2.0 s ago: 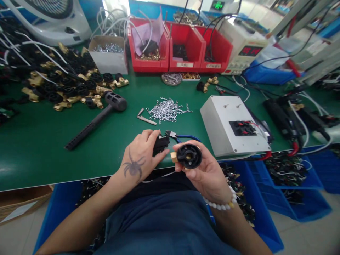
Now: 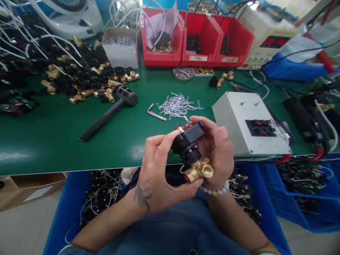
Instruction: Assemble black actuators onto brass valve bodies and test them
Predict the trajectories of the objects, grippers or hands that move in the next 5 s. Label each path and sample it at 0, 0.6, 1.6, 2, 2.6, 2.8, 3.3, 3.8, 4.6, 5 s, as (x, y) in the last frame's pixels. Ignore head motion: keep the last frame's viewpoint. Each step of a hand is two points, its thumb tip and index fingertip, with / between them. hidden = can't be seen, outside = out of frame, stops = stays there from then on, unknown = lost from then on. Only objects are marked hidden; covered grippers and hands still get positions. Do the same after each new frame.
black actuator with white cable: (188, 137) (159, 132) (160, 131) (161, 133) (161, 134) (161, 134) (165, 135) stops
brass valve body with black collar: (198, 169) (167, 149) (168, 146) (169, 148) (168, 148) (167, 148) (171, 152) stops
silver cotter pin: hidden hidden hidden hidden (191, 108) (187, 103) (171, 135) (165, 140) (162, 141) (168, 135)
silver cotter pin: hidden (199, 108) (188, 111) (188, 99) (189, 83) stops
left hand: (196, 174)/(181, 132) (169, 153)/(155, 126) (168, 152)/(155, 126) (166, 150)/(155, 126) (167, 151)/(155, 126) (167, 151)/(155, 125) (172, 156)/(161, 126) stops

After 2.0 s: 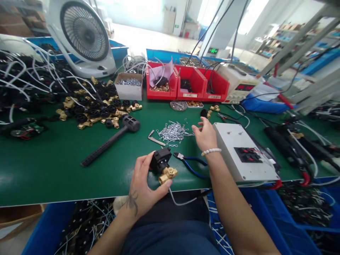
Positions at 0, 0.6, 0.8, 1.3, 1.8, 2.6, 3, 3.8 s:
silver cotter pin: hidden (187, 134) (184, 132) (171, 161) (165, 167) (163, 168) (169, 162) (164, 168)
silver cotter pin: (184, 127) (183, 114) stops
left hand: (165, 176)/(156, 152) (166, 177)/(156, 152) (167, 177)/(156, 151) (172, 182)/(162, 153) stops
right hand: (193, 126)/(198, 118) (182, 130)/(186, 132) (183, 131)/(182, 133) (176, 158)/(173, 160) (170, 163)/(169, 164) (169, 163)/(166, 166) (173, 159)/(171, 159) (171, 164)/(170, 158)

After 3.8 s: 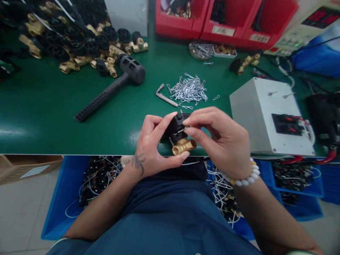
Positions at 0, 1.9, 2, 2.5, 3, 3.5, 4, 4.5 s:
blue-handled cutting pliers: hidden hidden (281, 109) (244, 119) outside (219, 133) outside (218, 137)
left hand: (186, 150)/(177, 113) (185, 149)/(180, 113) (185, 149)/(180, 113) (186, 150)/(181, 113) (186, 151)/(182, 115) (187, 151)/(183, 115) stops
right hand: (191, 126)/(191, 118) (279, 105)/(293, 76) (255, 116)/(260, 96) (223, 130)/(219, 124) (279, 105)/(280, 89) (231, 126)/(226, 120) (275, 108)/(268, 86) (234, 130)/(227, 123)

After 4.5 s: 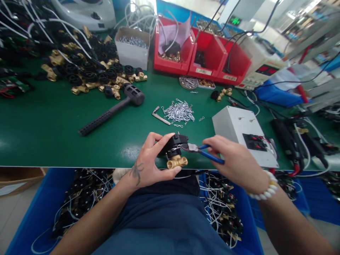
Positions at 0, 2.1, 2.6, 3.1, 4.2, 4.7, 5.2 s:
black actuator with white cable: (174, 144) (167, 138) (165, 138) (165, 139) stops
brass valve body with black collar: (177, 162) (173, 151) (170, 155) (170, 156) stops
blue-handled cutting pliers: (202, 151) (191, 147) stops
black rubber mallet: (116, 108) hidden (281, 124) hidden (271, 117) (216, 139) (273, 123)
silver cotter pin: (176, 149) hidden (168, 142) (168, 143) stops
left hand: (178, 164)/(176, 134) (176, 164)/(168, 127) (170, 159)/(165, 129) (170, 160)/(166, 129) (172, 162)/(168, 131) stops

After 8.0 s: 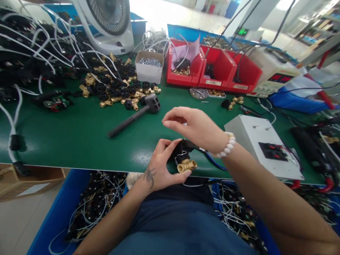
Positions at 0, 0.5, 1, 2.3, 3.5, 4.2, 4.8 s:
black actuator with white cable: (182, 149) (183, 151) (183, 153) (189, 150) stops
brass valve body with black collar: (186, 165) (188, 169) (188, 172) (194, 167) (194, 170) stops
blue-handled cutting pliers: (210, 157) hidden hidden hidden (213, 163) (219, 163) (209, 165)
silver cotter pin: (183, 154) hidden hidden (191, 156) (190, 159) stops
left hand: (188, 171)/(182, 141) (190, 173)/(186, 142) (190, 174)/(187, 144) (193, 171)/(185, 158) (192, 172)/(184, 160) stops
right hand: (163, 127)/(161, 126) (190, 154)/(195, 160) (188, 159)/(195, 164) unknown

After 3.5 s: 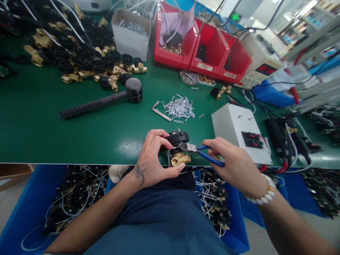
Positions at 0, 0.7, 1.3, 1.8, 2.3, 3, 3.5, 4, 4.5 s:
blue-handled cutting pliers: (201, 152) (206, 151) (196, 153) (223, 148) (195, 156) (275, 136) (196, 152) (267, 137) (194, 151)
right hand: (213, 152)/(206, 147) (214, 151)/(208, 147) (214, 150)/(208, 147) (203, 154)/(197, 143) (182, 164)/(175, 148) (225, 143)/(224, 138) (211, 149)/(204, 147) (224, 141)/(221, 137) (214, 146)/(207, 146)

